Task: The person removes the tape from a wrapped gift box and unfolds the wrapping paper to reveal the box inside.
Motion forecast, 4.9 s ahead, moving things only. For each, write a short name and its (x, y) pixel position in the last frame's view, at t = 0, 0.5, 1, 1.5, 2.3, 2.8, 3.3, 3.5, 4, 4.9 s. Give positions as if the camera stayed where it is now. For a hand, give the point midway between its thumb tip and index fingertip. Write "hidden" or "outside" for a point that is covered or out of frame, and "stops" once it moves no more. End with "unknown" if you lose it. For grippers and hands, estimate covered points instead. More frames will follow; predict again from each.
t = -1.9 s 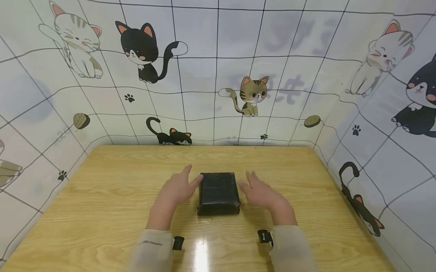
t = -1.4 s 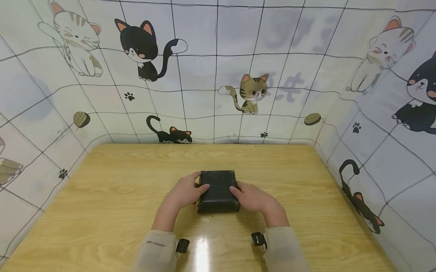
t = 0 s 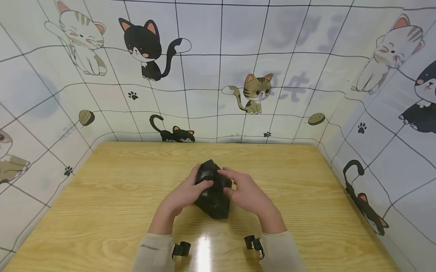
black wrapping paper: (213, 190) (218, 192) (218, 192) (217, 193) (217, 199) (218, 197) (217, 201) stops
left hand: (209, 172) (205, 186) (205, 186) (205, 182) (203, 179) (215, 190) (218, 181) (220, 182) (220, 181) (218, 177)
right hand: (222, 181) (228, 186) (228, 185) (230, 184) (227, 186) (226, 187) (226, 192) stops

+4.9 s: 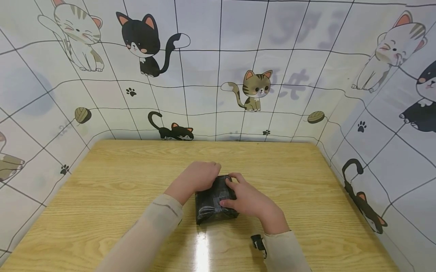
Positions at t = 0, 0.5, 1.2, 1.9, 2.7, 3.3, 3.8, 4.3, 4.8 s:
left hand: (217, 176) (219, 174) (217, 174) (211, 159) (214, 188) (209, 184) (218, 184) stops
right hand: (226, 191) (226, 191) (226, 191) (226, 193) (232, 185) (225, 187) (224, 188) (225, 190) (226, 191)

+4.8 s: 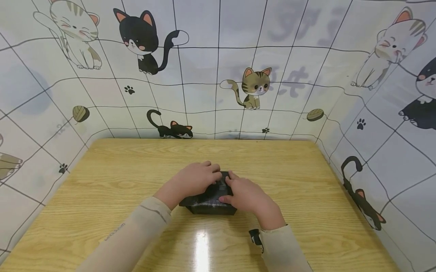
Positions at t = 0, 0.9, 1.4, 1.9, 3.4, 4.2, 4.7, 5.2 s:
black wrapping paper: (213, 194) (214, 193) (213, 193) (212, 193) (211, 193) (212, 196) (215, 199) (216, 204)
left hand: (219, 181) (217, 175) (216, 172) (218, 166) (214, 171) (209, 182) (204, 188) (206, 186)
right hand: (225, 190) (225, 189) (226, 189) (226, 190) (225, 189) (234, 184) (234, 181) (230, 182)

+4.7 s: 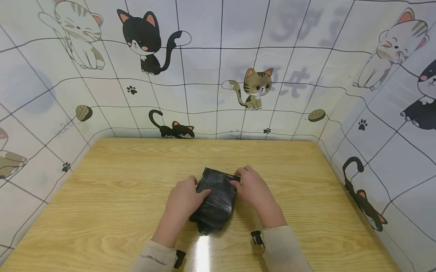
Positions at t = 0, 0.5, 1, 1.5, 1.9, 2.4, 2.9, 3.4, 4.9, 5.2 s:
left hand: (206, 188) (207, 186) (213, 183) (220, 180) (225, 183) (224, 183) (224, 179) (222, 178) stops
right hand: (235, 181) (232, 181) (228, 189) stops

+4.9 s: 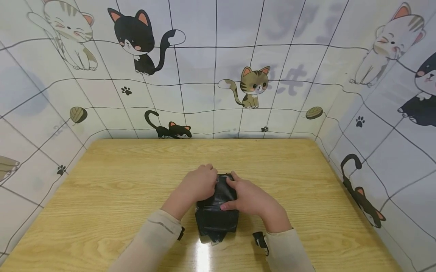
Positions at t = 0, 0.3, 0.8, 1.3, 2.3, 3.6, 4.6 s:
black wrapping paper: (217, 205) (217, 205) (217, 205) (217, 203) (217, 204) (216, 200) (218, 186)
left hand: (217, 181) (216, 179) (217, 170) (214, 159) (212, 166) (203, 201) (208, 182)
right hand: (226, 192) (226, 192) (227, 192) (227, 192) (226, 192) (230, 188) (233, 184)

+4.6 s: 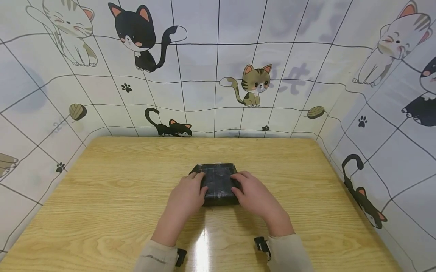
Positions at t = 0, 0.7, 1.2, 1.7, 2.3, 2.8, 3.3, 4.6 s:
black wrapping paper: (218, 184) (218, 179) (218, 179) (219, 182) (217, 208) (217, 211) (217, 210) (218, 205)
left hand: (208, 181) (210, 169) (210, 167) (209, 184) (199, 235) (193, 232) (198, 210) (196, 160)
right hand: (234, 183) (230, 171) (229, 168) (235, 181) (243, 234) (249, 231) (243, 208) (232, 161)

